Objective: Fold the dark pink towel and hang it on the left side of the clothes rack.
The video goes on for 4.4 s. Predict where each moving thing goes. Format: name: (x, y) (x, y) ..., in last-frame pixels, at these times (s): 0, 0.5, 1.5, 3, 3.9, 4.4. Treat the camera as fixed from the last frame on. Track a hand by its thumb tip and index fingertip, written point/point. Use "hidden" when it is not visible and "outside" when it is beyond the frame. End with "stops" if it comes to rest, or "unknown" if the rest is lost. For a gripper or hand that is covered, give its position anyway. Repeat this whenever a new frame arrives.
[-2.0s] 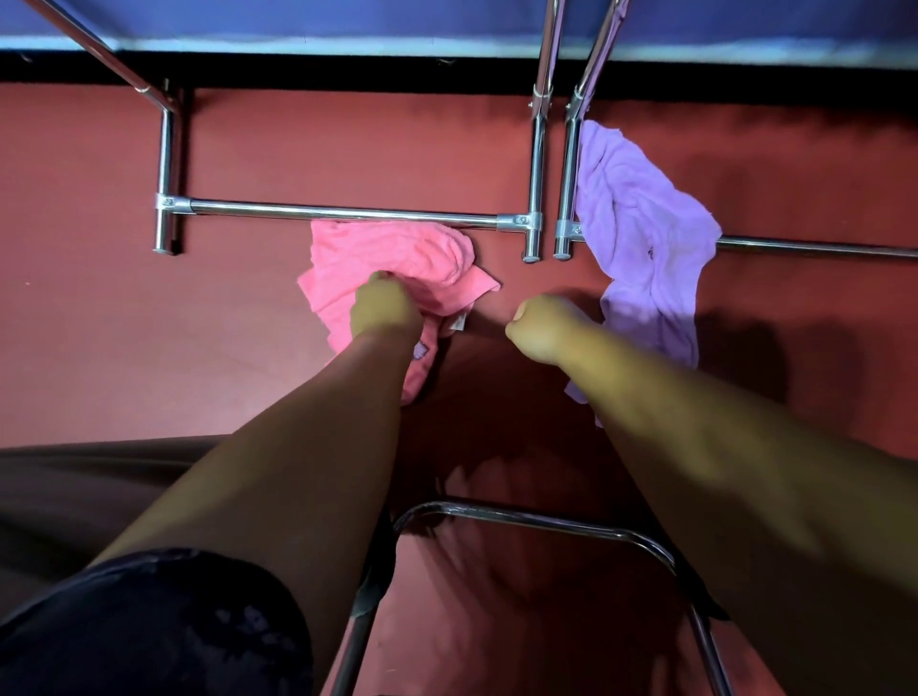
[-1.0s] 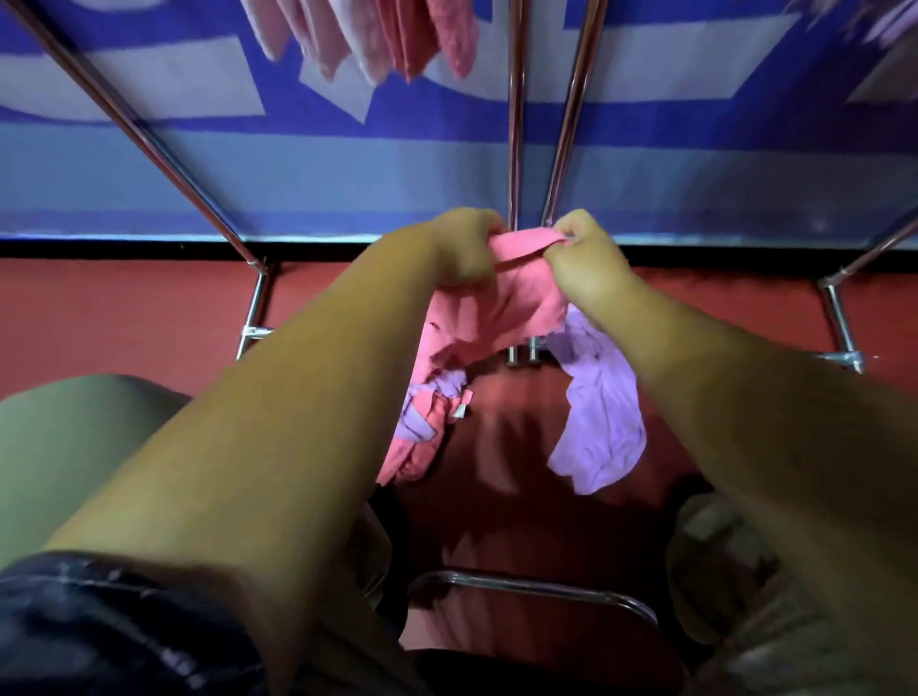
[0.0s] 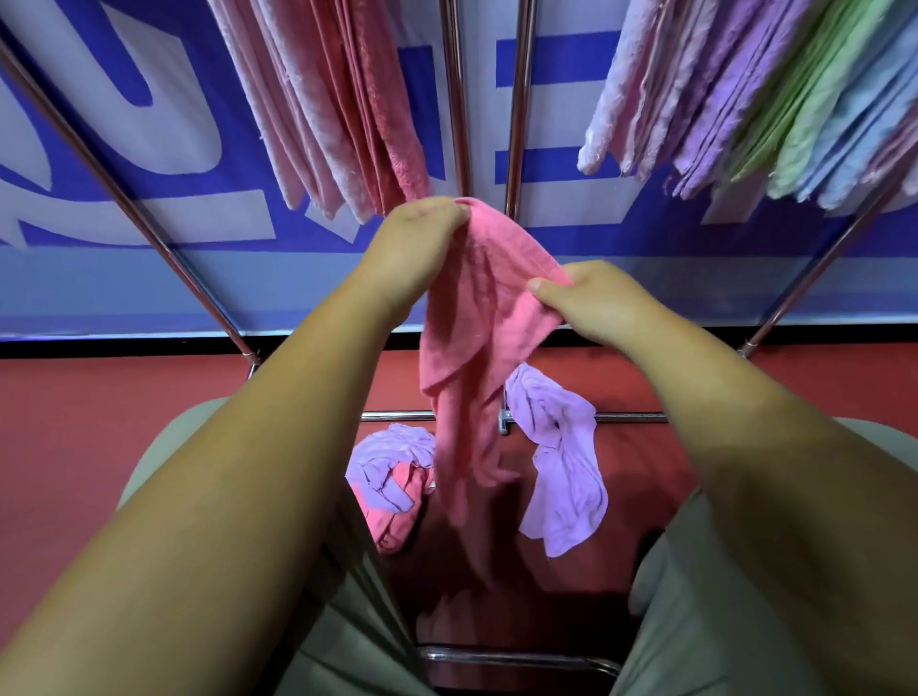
dark pink towel: (476, 327) (489, 319) (517, 330) (486, 399) (494, 356) (506, 305)
left hand: (462, 213)/(471, 229) (417, 254)/(424, 264) (447, 296)/(426, 309) (465, 301)/(479, 302) (467, 301)/(455, 309) (429, 197)/(441, 204)
right hand: (533, 283)/(538, 312) (563, 203)/(550, 203) (599, 217)/(590, 223) (497, 314)/(482, 321) (527, 267)/(503, 263) (578, 180)/(549, 184)

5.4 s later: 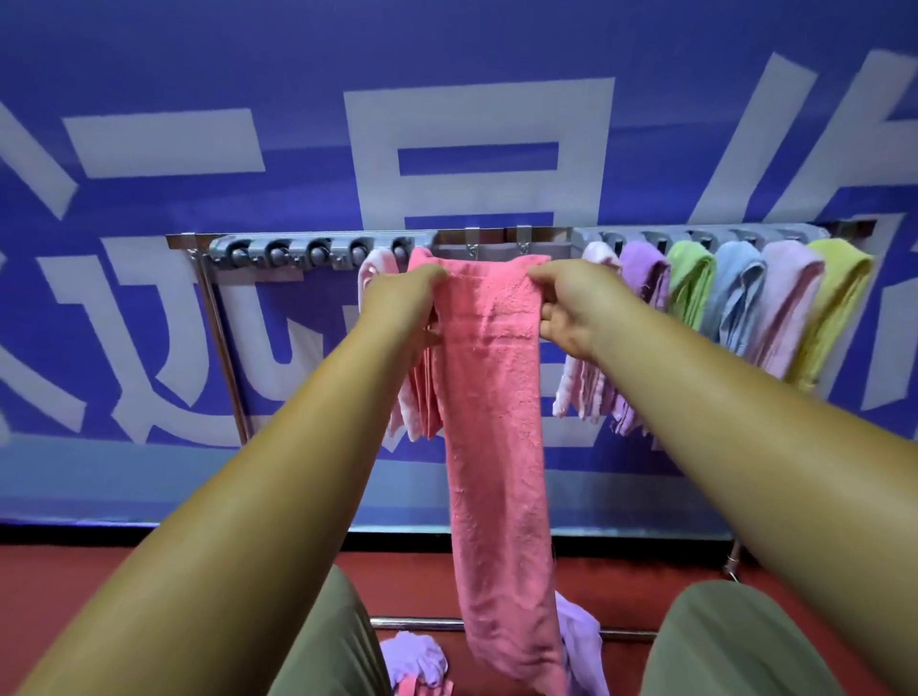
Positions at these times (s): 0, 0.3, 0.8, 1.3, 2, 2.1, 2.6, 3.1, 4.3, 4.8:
dark pink towel: (496, 459) (496, 460) (483, 454) (493, 451) (499, 439) (502, 441) (503, 411) (489, 429) (473, 345) (415, 408)
left hand: (447, 281)/(440, 277) (471, 294)/(478, 288) (488, 304)/(511, 310) (476, 314)/(511, 281) (524, 367)/(524, 367) (522, 358)/(526, 360) (454, 320)/(476, 319) (452, 336)/(464, 351) (418, 355)/(421, 359) (365, 348)/(372, 342)
right hand: (528, 282)/(517, 280) (510, 290)/(500, 283) (505, 298)/(483, 279) (500, 304)/(485, 271) (536, 241)/(513, 237) (547, 249)/(527, 241) (521, 315)/(467, 366) (492, 339)/(473, 348) (508, 367)/(493, 358) (443, 367)/(439, 358)

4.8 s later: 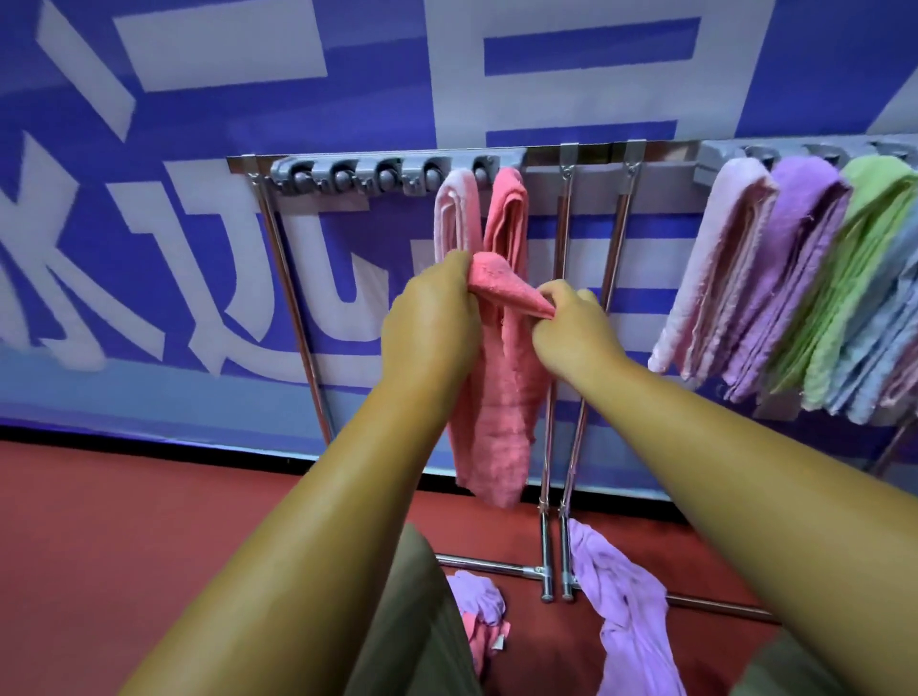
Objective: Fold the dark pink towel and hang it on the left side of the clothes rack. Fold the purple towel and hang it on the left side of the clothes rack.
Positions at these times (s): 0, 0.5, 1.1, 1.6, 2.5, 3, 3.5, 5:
dark pink towel: (499, 359) (438, 315) (423, 284) (426, 266) (414, 263) (409, 289) stops
left hand: (454, 286)/(461, 279) (375, 276)/(374, 267) (352, 209)/(355, 203) (363, 161)/(369, 158) (392, 246)/(387, 247) (412, 379)/(412, 386) (474, 437)/(477, 449) (488, 612)/(462, 603)
right hand: (539, 313)/(533, 302) (436, 250)/(446, 278) (422, 198)/(420, 207) (424, 168)/(418, 169) (421, 262)/(433, 263) (453, 387)/(464, 404) (512, 432)/(511, 453) (523, 609)/(522, 628)

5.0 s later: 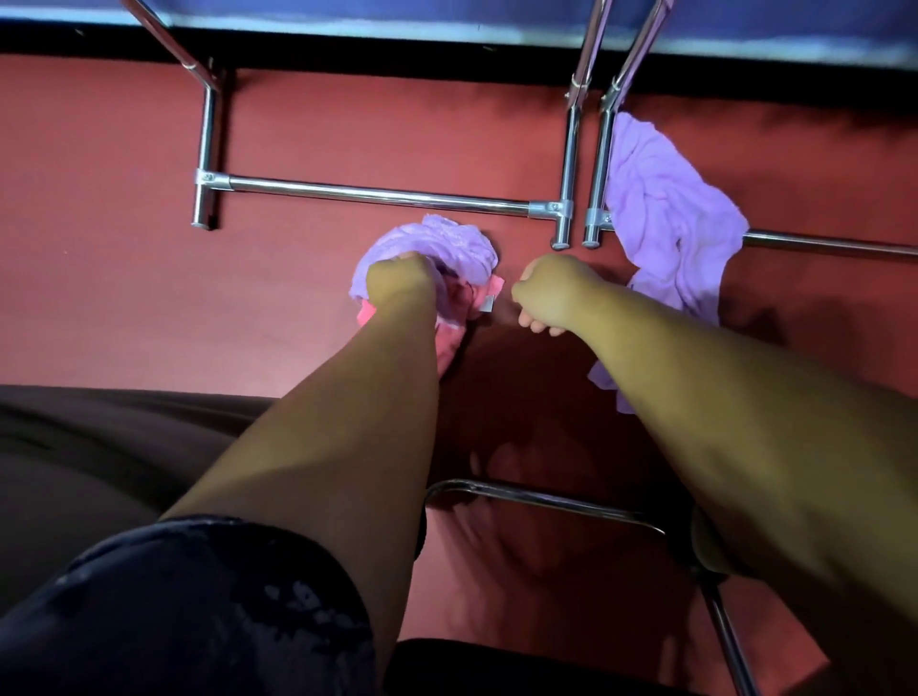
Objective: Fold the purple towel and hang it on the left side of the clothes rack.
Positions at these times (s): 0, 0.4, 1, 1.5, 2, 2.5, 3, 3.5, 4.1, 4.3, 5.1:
purple towel: (435, 251) (508, 230) (832, 173) outside hidden hidden hidden hidden hidden hidden hidden
left hand: (470, 285)/(433, 270) (471, 201)/(491, 179) unknown
right hand: (523, 290)/(520, 313) (535, 227)/(533, 243) unknown

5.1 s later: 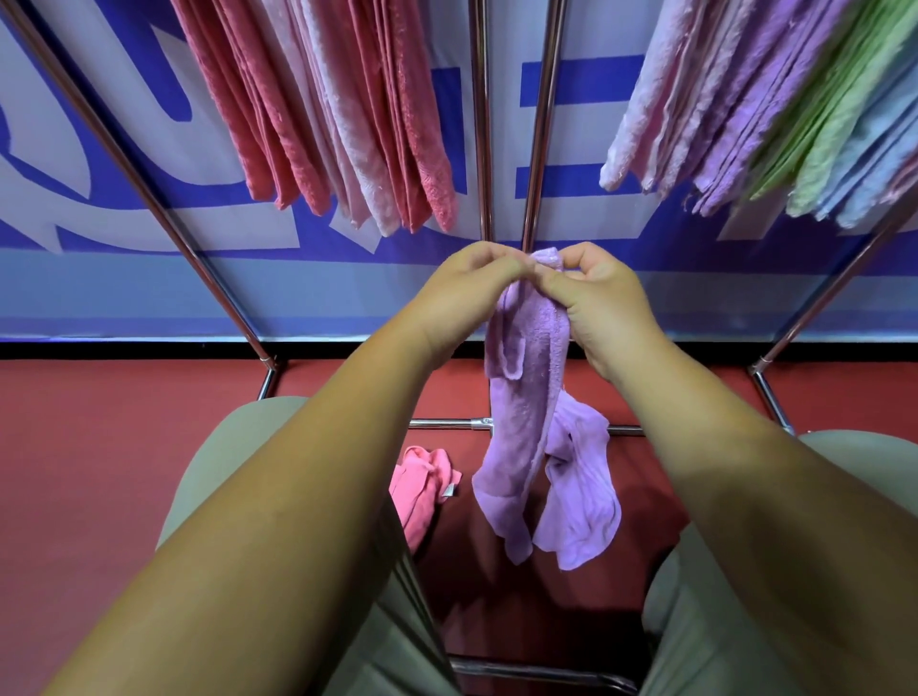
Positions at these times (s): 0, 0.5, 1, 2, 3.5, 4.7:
purple towel: (521, 390) (530, 380) (547, 281) (581, 112) (557, 86) (536, 167)
left hand: (532, 266)/(527, 278) (479, 323)/(483, 324) (464, 72)/(485, 83) unknown
right hand: (526, 268)/(539, 271) (557, 247)/(567, 248) (670, 37)/(684, 62) unknown

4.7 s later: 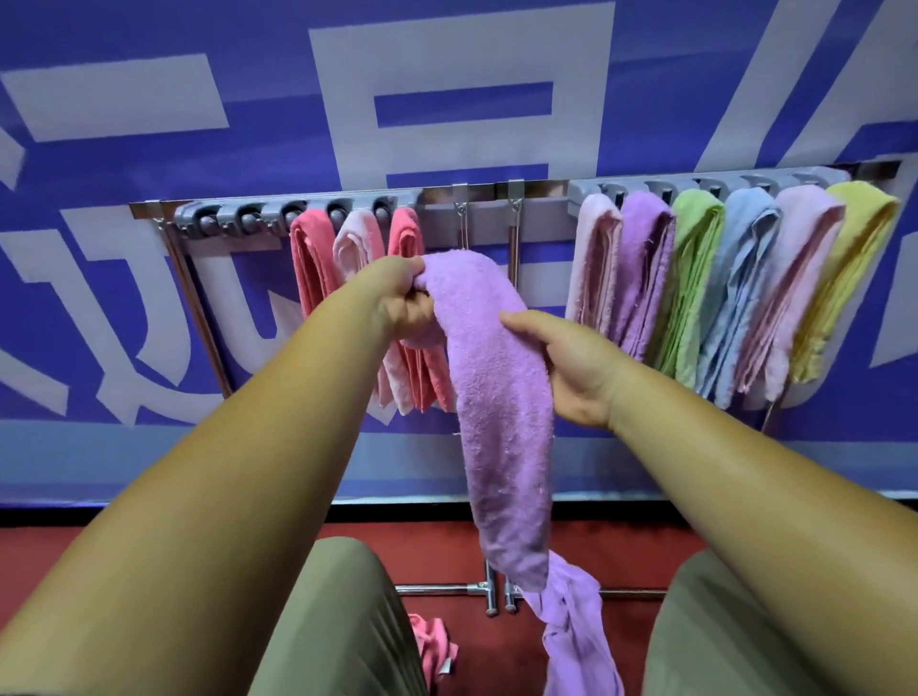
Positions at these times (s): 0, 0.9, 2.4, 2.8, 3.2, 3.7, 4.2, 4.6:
purple towel: (496, 387) (505, 411) (491, 413) (473, 406) (478, 405) (467, 402) stops
left hand: (431, 271)/(445, 278) (494, 393)/(505, 384) (458, 327)/(471, 329) (451, 326)/(458, 320) (434, 330)/(455, 329) (441, 338)/(452, 334) (449, 343)/(449, 349) (456, 346)/(458, 341)
right hand: (502, 321)/(478, 334) (524, 336)/(515, 334) (465, 363)/(464, 386) (488, 391)/(467, 406) (476, 394)/(479, 431) (474, 412)/(491, 461) (468, 461)/(496, 497) (478, 493)/(485, 489)

